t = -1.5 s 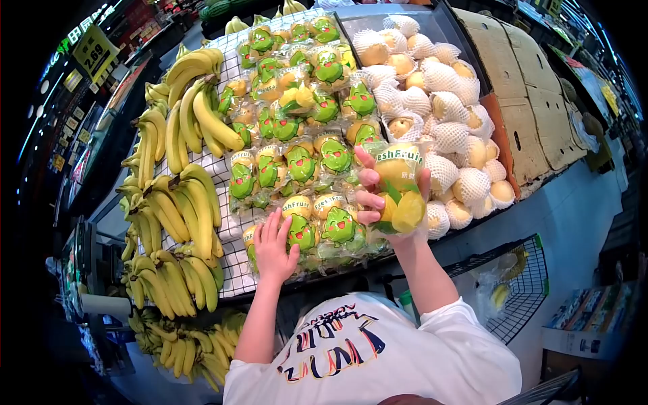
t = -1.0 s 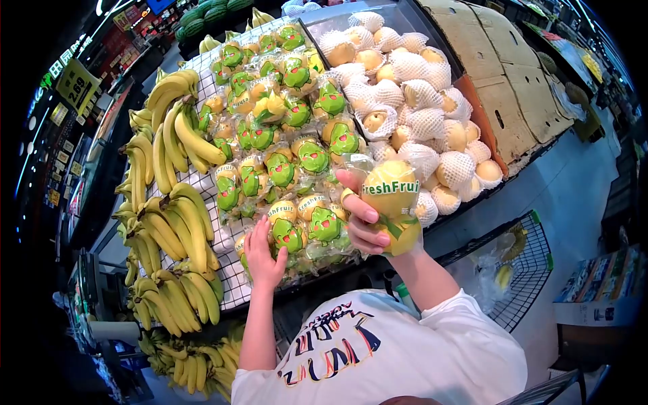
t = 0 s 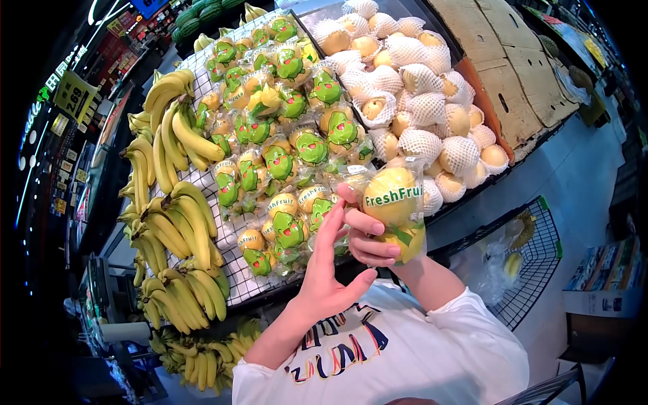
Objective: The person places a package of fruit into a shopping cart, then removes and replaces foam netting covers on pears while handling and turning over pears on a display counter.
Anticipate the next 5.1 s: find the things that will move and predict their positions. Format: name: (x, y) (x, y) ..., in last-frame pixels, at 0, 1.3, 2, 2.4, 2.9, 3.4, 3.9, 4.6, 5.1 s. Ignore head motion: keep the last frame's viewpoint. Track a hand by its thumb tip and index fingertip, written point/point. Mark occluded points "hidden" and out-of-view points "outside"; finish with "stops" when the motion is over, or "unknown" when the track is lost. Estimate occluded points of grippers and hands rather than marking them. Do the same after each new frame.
FreshFruit lemon package: (393, 213) (389, 209) (345, 209) (343, 212) (261, 226) (236, 249) (238, 252) (201, 268) (215, 256)
left hand: (369, 270)/(339, 207) (369, 262)/(340, 216) (366, 264)/(296, 229) (361, 263)/(296, 232) (293, 263)/(243, 250) (225, 288)/(227, 258) (225, 281)/(257, 289) (199, 306)/(215, 285) (231, 295)/(234, 287)
right hand: (393, 193)/(335, 184) (400, 183)/(332, 180) (375, 178)/(292, 182) (333, 196)/(288, 183) (278, 204)/(256, 205) (245, 208)/(244, 206) (242, 203)/(251, 209) (201, 223)/(205, 232) (214, 274)/(214, 259)

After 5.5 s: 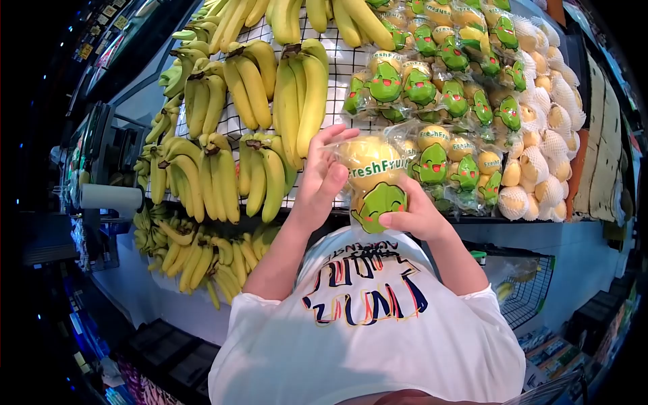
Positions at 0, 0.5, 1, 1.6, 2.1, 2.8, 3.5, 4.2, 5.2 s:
FreshFruit lemon package: (375, 182) (358, 197) (335, 212) (337, 219) (343, 217) (345, 219) (356, 205) (352, 195) (354, 186)
left hand: (342, 158)/(347, 135) (325, 148)/(349, 156) (308, 155)/(316, 169) (316, 160)/(324, 181) (321, 159)/(329, 181) (324, 161)/(332, 183) (330, 161)/(350, 174) (316, 140)/(337, 145) (320, 137)/(340, 140)
right hand: (379, 222)/(364, 178) (385, 225)/(391, 176) (462, 225)/(460, 202) (456, 231)/(458, 206) (444, 235)/(456, 206) (432, 247)/(448, 219) (430, 238)/(446, 215) (426, 232)/(441, 211) (376, 242)/(398, 199)

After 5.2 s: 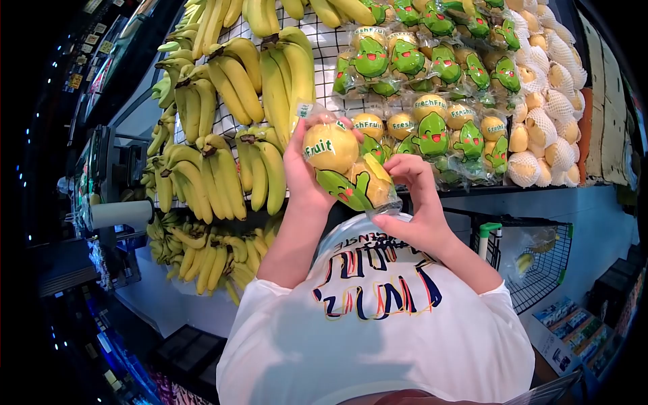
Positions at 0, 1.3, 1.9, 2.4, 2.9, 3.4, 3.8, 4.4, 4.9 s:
FreshFruit lemon package: (344, 165) (495, 108) (491, 66) (488, 64) (490, 64) (493, 65) stops
left hand: (304, 120)/(324, 120) (384, 154)/(377, 115) (383, 160)/(362, 118) (384, 172)/(348, 125) (380, 173)/(347, 128) stops
right hand: (375, 221)/(393, 173) (511, 126)/(506, 115) (500, 74)/(512, 70) (497, 77)/(505, 66) (488, 95)/(516, 72) (484, 92)/(508, 72) (490, 88)/(504, 73) (420, 130)/(445, 95) (422, 122)/(432, 94)

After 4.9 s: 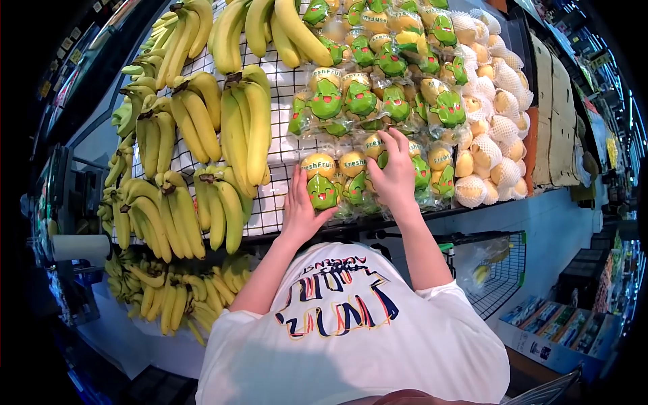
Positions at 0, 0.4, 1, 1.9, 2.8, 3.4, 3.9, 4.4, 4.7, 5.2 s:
FreshFruit lemon package: (381, 157) (399, 165) (378, 174) (352, 194) (357, 195) (369, 208) (355, 232) (355, 250) (388, 278) (458, 347)
left hand: (334, 210)/(302, 171) (333, 211)/(303, 169) (383, 240)/(348, 179) (317, 217)/(365, 205) (313, 206)/(365, 207) (346, 248)/(342, 195) (340, 272)/(326, 215) (329, 264)/(320, 257) (360, 299)/(364, 287) (429, 315)/(415, 325)
right hand: (372, 160)/(383, 134) (407, 154)/(410, 129) (399, 165)/(400, 134) (406, 156)/(387, 159) (410, 161)/(394, 158) (402, 175)/(392, 175) (387, 205)/(382, 183) (360, 256)/(343, 211) (407, 286)/(385, 267) (475, 349)/(470, 339)

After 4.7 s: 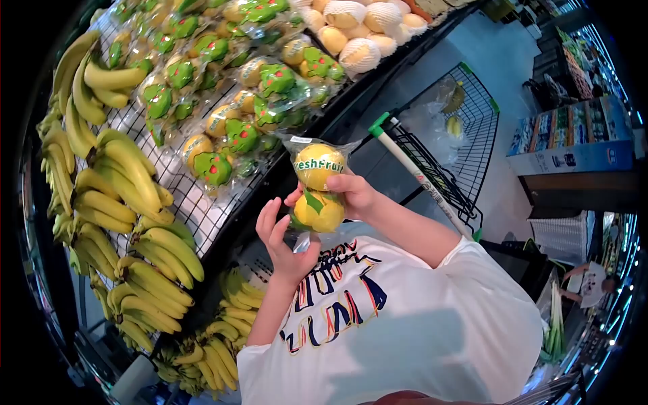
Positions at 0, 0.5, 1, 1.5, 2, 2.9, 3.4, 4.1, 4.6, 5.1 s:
FreshFruit lemon package: (319, 188) (494, 202) (491, 222) (480, 216) (488, 194) (462, 122) (436, 111) (421, 111) (436, 102) (436, 102)
clear plastic produce bag: (437, 99) (437, 99) (437, 99) (439, 96) (432, 100) (435, 109) (428, 108) (433, 101) (436, 105) (432, 112)
left hand: (311, 230)/(287, 216) (415, 193)/(409, 213) (460, 166)/(462, 160) (443, 109)/(445, 101) (448, 96)/(441, 94) (438, 112)/(428, 118) (422, 112)/(423, 112) (430, 116)/(432, 105) (428, 117)/(427, 109) (424, 116)/(424, 112)
right hand: (328, 179)/(297, 180) (497, 194)/(482, 187) (498, 222)/(486, 209) (492, 221)/(478, 205) (500, 201)/(483, 185) (465, 116)/(452, 117) (434, 104)/(428, 107) (423, 106)/(418, 104) (442, 104)/(455, 100) (457, 105)/(455, 104)

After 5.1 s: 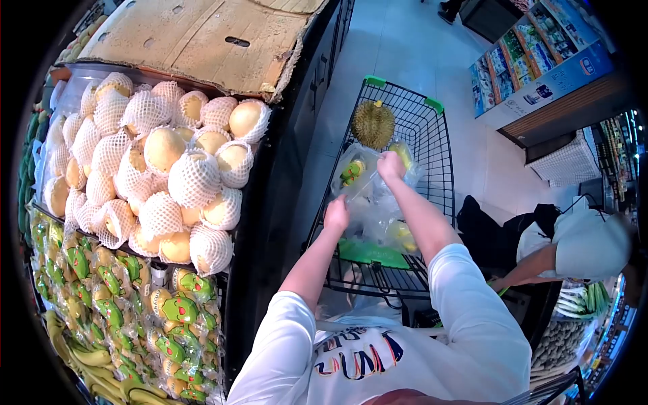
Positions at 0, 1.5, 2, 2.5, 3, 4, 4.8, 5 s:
clear plastic produce bag: (356, 180) (385, 81) (385, 81) (385, 81) (385, 81) hidden hidden hidden
shopping cart with green trim: (385, 187) (385, 167) (403, 122) (412, 110) (414, 96) (403, 80) (396, 63) (393, 61)
left hand: (344, 203)/(344, 194) (331, 276)/(326, 269) (356, 196)/(356, 189) (366, 219)/(362, 203) (309, 334)/(309, 336) (289, 281)/(287, 279) (270, 260)/(274, 258) (260, 307)/(262, 297)
right hand: (380, 159)/(378, 156) (418, 284)/(426, 282) (427, 225)/(434, 219) (425, 175)/(426, 160) (384, 126)/(389, 126) (391, 129)/(401, 129) (349, 116)/(353, 118) (347, 117)/(350, 117)

